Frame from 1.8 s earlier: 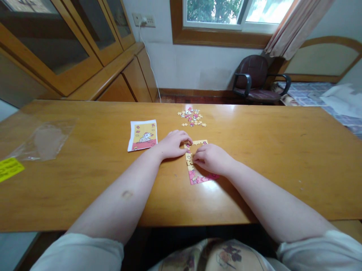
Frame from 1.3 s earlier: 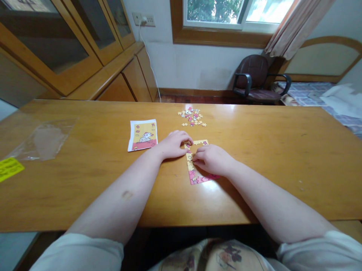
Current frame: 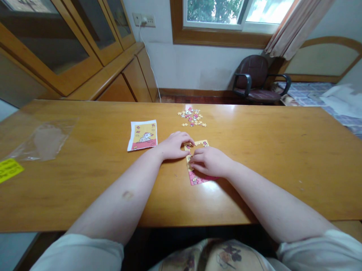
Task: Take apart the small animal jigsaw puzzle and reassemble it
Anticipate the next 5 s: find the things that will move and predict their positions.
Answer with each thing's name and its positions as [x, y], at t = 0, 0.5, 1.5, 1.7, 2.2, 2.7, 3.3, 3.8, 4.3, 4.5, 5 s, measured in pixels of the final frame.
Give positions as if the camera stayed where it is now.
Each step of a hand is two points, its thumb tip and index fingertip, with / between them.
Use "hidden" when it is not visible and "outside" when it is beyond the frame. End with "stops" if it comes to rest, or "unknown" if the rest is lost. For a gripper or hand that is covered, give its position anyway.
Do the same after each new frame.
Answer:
left hand: [188, 151]/[193, 147] [188, 148]/[188, 143] [186, 145]/[189, 142] [187, 145]/[188, 142] [185, 144]/[188, 142] [185, 144]/[187, 142] [184, 139]/[186, 140] [182, 133]/[182, 135] [185, 128]/[189, 125] [186, 132]/[192, 126] [184, 129]/[186, 128]
right hand: [191, 167]/[191, 167] [210, 164]/[205, 141] [208, 170]/[203, 142] [210, 169]/[205, 142] [211, 168]/[204, 142] [210, 168]/[205, 142] [212, 131]/[213, 135] [214, 120]/[211, 123] [210, 123]/[206, 122] [210, 123]/[205, 122] [199, 130]/[196, 125]

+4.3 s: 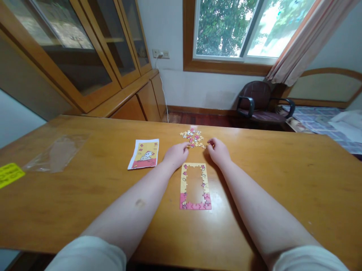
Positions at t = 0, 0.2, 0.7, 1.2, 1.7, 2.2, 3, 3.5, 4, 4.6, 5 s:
left hand: [185, 149]/[190, 146] [187, 152]/[193, 146] [185, 150]/[187, 148] [187, 151]/[190, 147] [189, 150]/[187, 141] [191, 150]/[188, 140] [190, 150]/[186, 139] [189, 151]/[188, 139] [181, 148]/[186, 142] [184, 150]/[188, 143] [188, 150]/[192, 145]
right hand: [210, 145]/[207, 144] [211, 145]/[205, 143] [199, 151]/[197, 146] [201, 149]/[200, 145] [201, 146]/[203, 145] [197, 147]/[199, 143] [194, 150]/[195, 146] [198, 148]/[198, 144] [191, 149]/[191, 143] [198, 144]/[197, 139] [202, 141]/[200, 141]

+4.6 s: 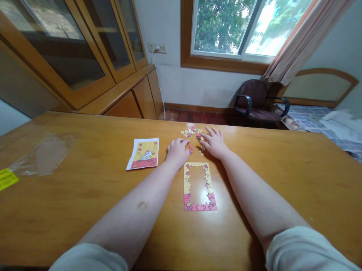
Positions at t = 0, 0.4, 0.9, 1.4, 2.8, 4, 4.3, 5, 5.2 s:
pink puzzle piece: hidden hidden hidden hidden hidden [192, 129] [193, 130] [196, 133] [192, 143]
right hand: [200, 143]/[198, 137] [204, 140]/[201, 140] [205, 138]/[204, 135] [195, 144]/[194, 142] [208, 139]/[209, 141] [196, 136]/[200, 136] [191, 139]/[192, 135] [195, 135]/[195, 134] [194, 141]/[192, 143]

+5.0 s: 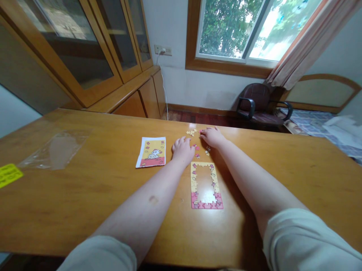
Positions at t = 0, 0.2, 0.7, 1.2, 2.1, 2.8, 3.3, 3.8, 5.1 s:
bunch of yellow puzzle pieces: [191, 132] [191, 132] [199, 131] [222, 142] [222, 142] [220, 141] [221, 141] [220, 141] [224, 144]
pink puzzle piece: [201, 133] [197, 143] stops
right hand: [201, 136]/[200, 135] [200, 141]/[197, 143] [197, 136]/[195, 130] [227, 145]/[223, 137] [219, 150]/[221, 144] [220, 146]/[219, 142] [223, 147]/[220, 149] [217, 148]/[214, 144] [228, 144]/[224, 146]

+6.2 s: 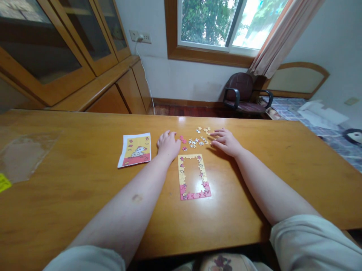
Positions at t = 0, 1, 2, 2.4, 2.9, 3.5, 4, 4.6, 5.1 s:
bunch of yellow puzzle pieces: [207, 132] [207, 132] [208, 131] [205, 128] [206, 126] [206, 126] [204, 128] [200, 128] [203, 128]
right hand: [212, 142]/[211, 146] [202, 145]/[199, 136] [207, 140]/[210, 129] [203, 138]/[203, 126] [205, 137]/[202, 126] [210, 130]/[208, 120] [208, 125]/[205, 119] [202, 132]/[197, 132] [197, 140]/[195, 141]

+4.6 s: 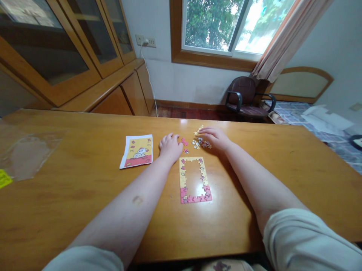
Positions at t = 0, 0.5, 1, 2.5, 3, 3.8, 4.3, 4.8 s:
pink puzzle piece: hidden hidden hidden hidden hidden [178, 146] [174, 147] [170, 147]
left hand: [180, 143]/[179, 136] [180, 143]/[179, 136] [171, 138]/[175, 134] [174, 150]/[176, 147] [180, 156]/[181, 154] [175, 150]/[178, 146] [171, 149]/[174, 147] [170, 149]/[172, 148]
right hand: [204, 134]/[199, 135] [199, 143]/[197, 144] [202, 136]/[202, 137] [202, 152]/[204, 158] [191, 165]/[188, 164] [199, 153]/[196, 154] stops

